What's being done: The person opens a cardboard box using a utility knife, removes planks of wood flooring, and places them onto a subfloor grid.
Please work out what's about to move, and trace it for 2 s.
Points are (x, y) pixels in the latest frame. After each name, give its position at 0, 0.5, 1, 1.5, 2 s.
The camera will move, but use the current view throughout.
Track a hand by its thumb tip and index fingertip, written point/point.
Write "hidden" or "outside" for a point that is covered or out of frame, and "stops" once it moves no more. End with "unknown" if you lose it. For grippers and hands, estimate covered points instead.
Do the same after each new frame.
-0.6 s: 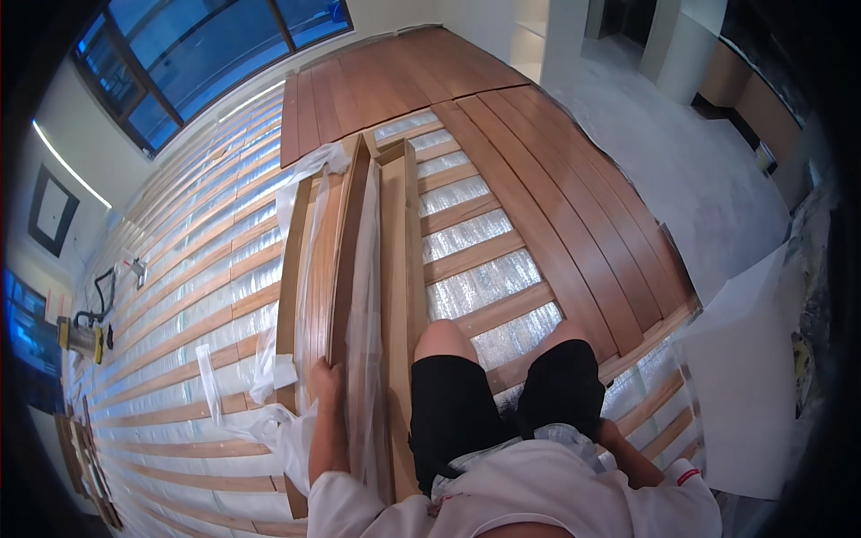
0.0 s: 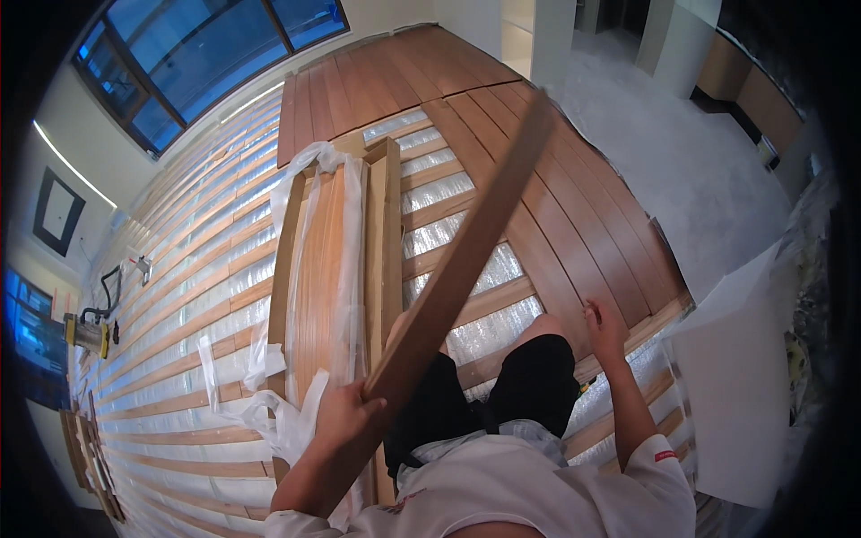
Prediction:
long reddish-brown wood flooring plank: (430, 316) (403, 436) (428, 355) (503, 312) (500, 252)
left hand: (381, 400)/(371, 393) (369, 458)/(359, 445) (427, 348)/(423, 331) (527, 296)/(518, 269) (419, 351)/(414, 329)
right hand: (592, 312)/(591, 303) (582, 364)/(592, 337) (588, 413)/(600, 417) (588, 426)/(585, 438) (551, 302)/(554, 320)

